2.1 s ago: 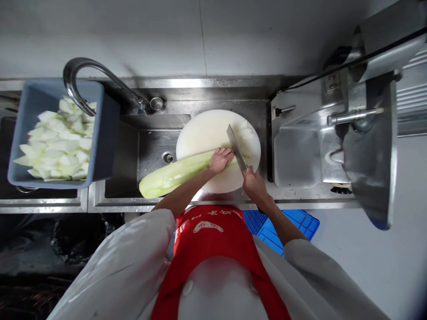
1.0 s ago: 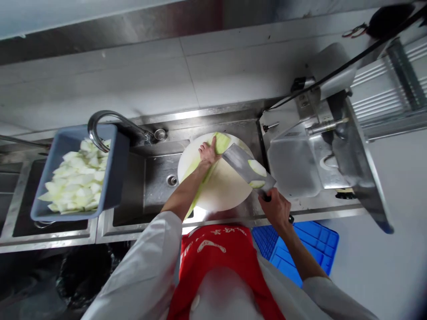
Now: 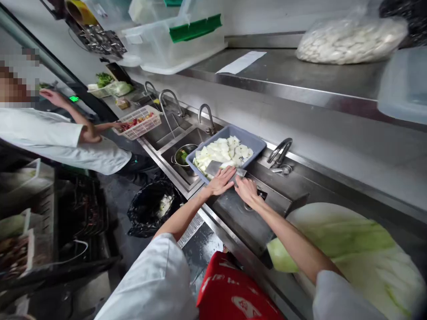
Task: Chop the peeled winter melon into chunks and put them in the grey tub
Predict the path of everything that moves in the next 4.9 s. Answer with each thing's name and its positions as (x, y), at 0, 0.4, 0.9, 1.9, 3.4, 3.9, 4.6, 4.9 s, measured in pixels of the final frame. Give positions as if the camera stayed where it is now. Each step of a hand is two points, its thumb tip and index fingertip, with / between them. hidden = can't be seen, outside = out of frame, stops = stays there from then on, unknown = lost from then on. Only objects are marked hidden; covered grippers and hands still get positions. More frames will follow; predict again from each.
steel cleaver: (225, 172) (265, 190) outside outside hidden hidden outside outside
long peeled winter melon piece: (330, 243) (330, 243) (330, 243) (330, 243) hidden (300, 236) (318, 239) (305, 251)
bunch of winter melon slices: (396, 283) (396, 283) (396, 283) (398, 290) (229, 165) hidden hidden hidden
left hand: (234, 182)/(237, 170) (209, 158)/(209, 155) (321, 224)/(328, 226) (413, 302)/(406, 277) (231, 164)/(230, 156) (309, 268)/(302, 236) (313, 264)/(316, 229) (274, 255)/(302, 238)
right hand: (237, 186)/(237, 179) (272, 209)/(275, 207) outside outside unknown

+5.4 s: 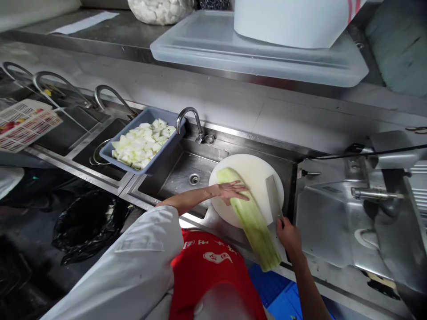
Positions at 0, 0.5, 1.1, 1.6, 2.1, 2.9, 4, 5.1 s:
steel cleaver: (274, 201) (272, 196) (236, 180) (235, 180) (233, 177) (230, 173) (247, 198) (246, 202)
long peeled winter melon piece: (248, 216) (247, 213) (246, 215) (245, 215) (244, 211) (244, 210) (244, 207) (243, 206)
left hand: (229, 206)/(248, 200) (222, 174)/(221, 169) (230, 180)/(232, 180) (230, 180)/(232, 181) (230, 180)/(232, 181) (231, 180)/(232, 181) (230, 180)/(231, 180) (250, 172)/(247, 175)
right hand: (279, 221)/(281, 225) (276, 214)/(278, 216) (246, 197)/(248, 197) (247, 199)/(247, 198) (245, 193)/(245, 193) (237, 187)/(238, 186) (261, 219)/(261, 214) (261, 223)/(258, 214)

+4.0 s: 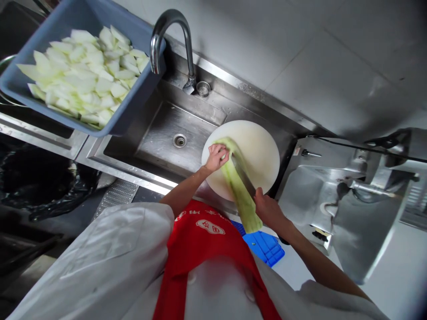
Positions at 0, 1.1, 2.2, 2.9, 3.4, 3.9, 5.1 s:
steel cleaver: (244, 176) (242, 179) (239, 174) (239, 172) (228, 153) (247, 180) (247, 185)
long peeled winter melon piece: (239, 184) (240, 184) (238, 183) (237, 185) (228, 169) (229, 168) (227, 164)
left hand: (228, 154)/(228, 154) (255, 150)/(249, 150) (243, 145)/(244, 145) (218, 157)/(238, 145) (206, 140)/(222, 131) (205, 139)/(219, 127) (226, 160)/(233, 143)
right hand: (257, 200)/(256, 193) (255, 202)/(252, 191) (246, 194)/(248, 190) (245, 193)/(247, 191) (242, 176)/(239, 168) (270, 207)/(262, 195) (261, 206)/(260, 204)

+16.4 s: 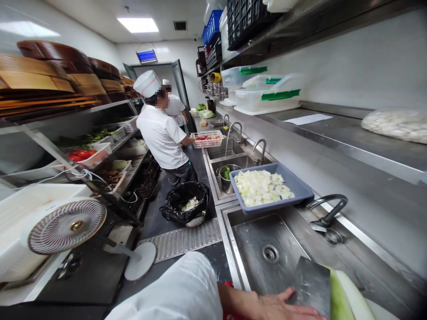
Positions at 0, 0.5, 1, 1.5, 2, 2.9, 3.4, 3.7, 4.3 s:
long peeled winter melon piece: (344, 298) (344, 298) (344, 298) outside outside outside outside outside outside

